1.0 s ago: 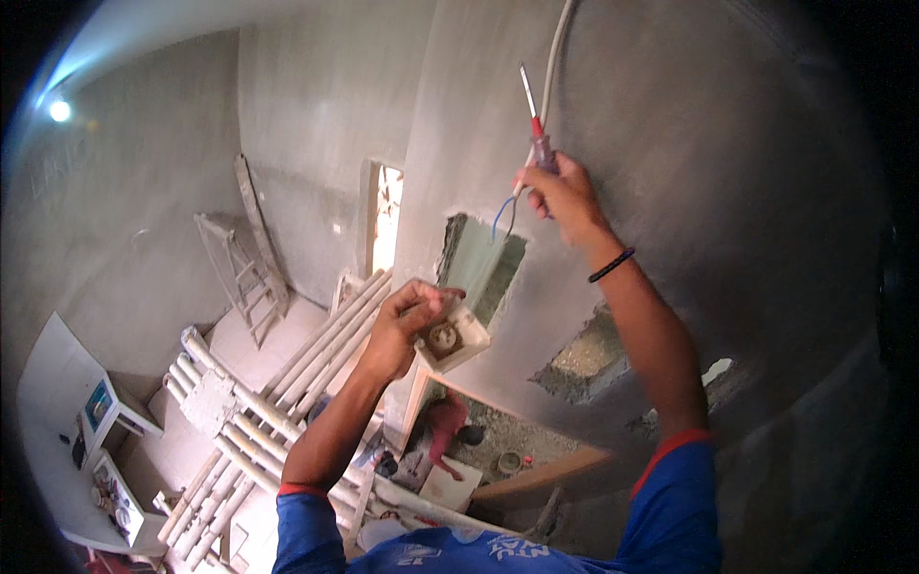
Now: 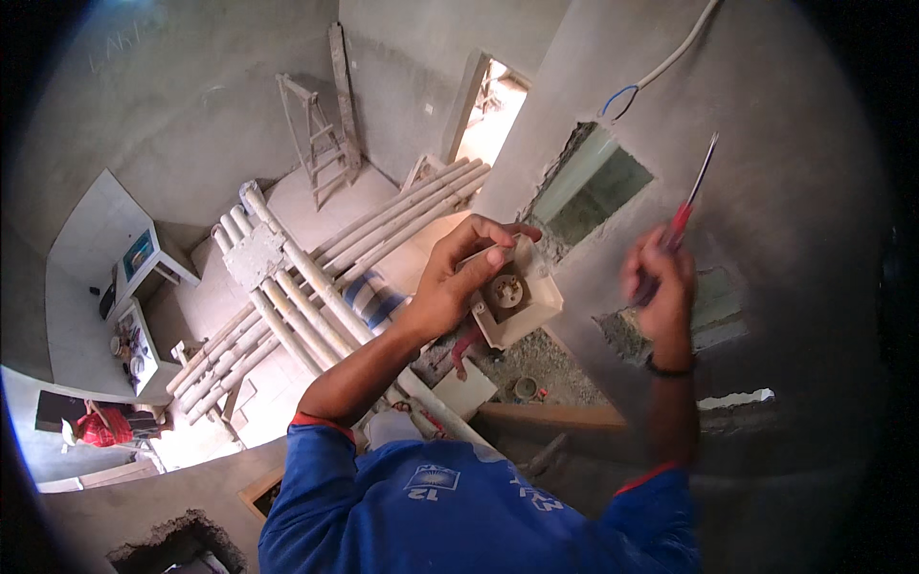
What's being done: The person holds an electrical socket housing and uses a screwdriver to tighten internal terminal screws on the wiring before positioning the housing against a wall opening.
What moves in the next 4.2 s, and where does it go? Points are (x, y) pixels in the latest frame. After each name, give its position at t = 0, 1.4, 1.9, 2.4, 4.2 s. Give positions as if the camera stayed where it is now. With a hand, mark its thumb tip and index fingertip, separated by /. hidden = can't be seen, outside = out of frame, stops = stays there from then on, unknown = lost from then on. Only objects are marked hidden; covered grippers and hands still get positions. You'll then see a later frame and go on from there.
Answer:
white square socket housing: (511, 296) (466, 338) (458, 341) (430, 330) (482, 356)
red-handled screwdriver: (679, 221) (522, 320) (510, 315) (474, 329) (450, 327)
left hand: (503, 251)/(511, 246) (418, 316)/(467, 312) (427, 312)/(475, 314) (408, 317)/(432, 306) (484, 355)/(469, 321)
right hand: (651, 243)/(651, 246) (495, 342)/(495, 348) (488, 340)/(489, 338) (484, 352)/(480, 332) (467, 326)/(446, 320)

